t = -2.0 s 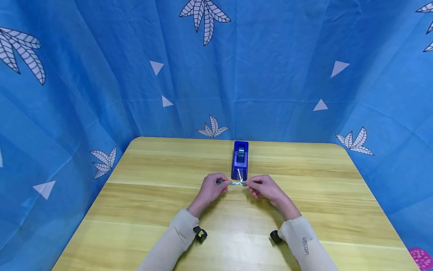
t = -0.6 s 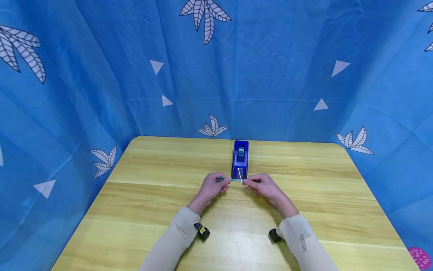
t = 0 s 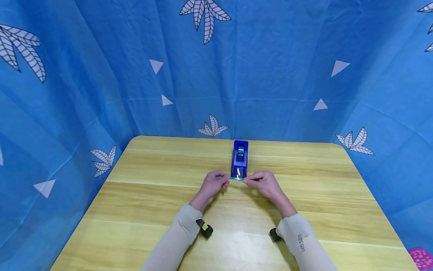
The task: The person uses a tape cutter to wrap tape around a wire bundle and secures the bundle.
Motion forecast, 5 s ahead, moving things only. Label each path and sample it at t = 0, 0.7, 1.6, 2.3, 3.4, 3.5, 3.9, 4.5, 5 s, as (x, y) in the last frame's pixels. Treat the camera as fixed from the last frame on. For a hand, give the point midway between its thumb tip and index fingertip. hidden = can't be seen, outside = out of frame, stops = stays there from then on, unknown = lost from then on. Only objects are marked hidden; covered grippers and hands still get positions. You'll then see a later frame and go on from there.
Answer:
left hand: (231, 176) (231, 175) (231, 174) (231, 174) (234, 175) (234, 175) (235, 173) (241, 170) (240, 170)

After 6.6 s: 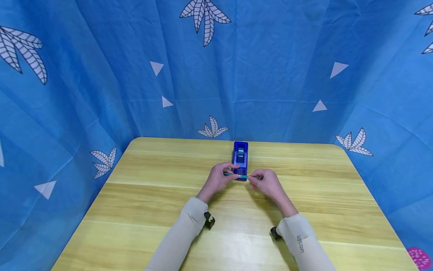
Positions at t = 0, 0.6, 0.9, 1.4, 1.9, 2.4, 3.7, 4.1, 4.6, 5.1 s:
left hand: (241, 171) (241, 170) (240, 171) (240, 171) (240, 171) (240, 171) (240, 171) (240, 169) (236, 174) (233, 181)
right hand: (250, 177) (243, 172) (242, 172) (243, 173) (243, 173) (242, 174) (241, 176) (242, 175) (244, 176) (244, 178)

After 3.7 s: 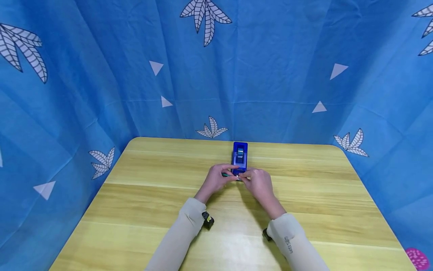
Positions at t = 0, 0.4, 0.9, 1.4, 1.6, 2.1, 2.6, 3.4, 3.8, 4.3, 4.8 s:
left hand: (240, 172) (239, 169) (236, 174) (233, 182) (233, 181) (235, 182) (237, 182) (236, 185) stops
right hand: (241, 176) (242, 175) (244, 177) (244, 179) (244, 180) (242, 182) (242, 183) (242, 185) stops

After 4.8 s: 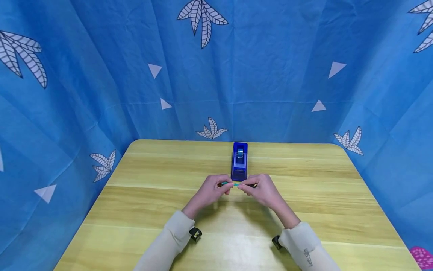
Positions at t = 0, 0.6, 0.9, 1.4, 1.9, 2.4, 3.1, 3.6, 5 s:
left hand: (234, 185) (233, 185) (234, 185) (231, 185) (227, 183) (225, 184) (225, 183) (224, 186) (221, 193)
right hand: (240, 187) (242, 186) (243, 187) (242, 187) (251, 186) (255, 187) (257, 186) (254, 187) (249, 191)

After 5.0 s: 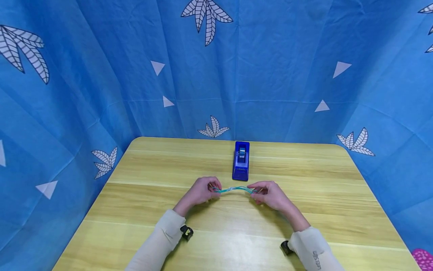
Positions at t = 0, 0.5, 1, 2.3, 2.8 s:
left hand: (222, 192) (221, 193) (221, 193) (221, 193) (214, 187)
right hand: (251, 191) (250, 194) (249, 195) (251, 196) (266, 186)

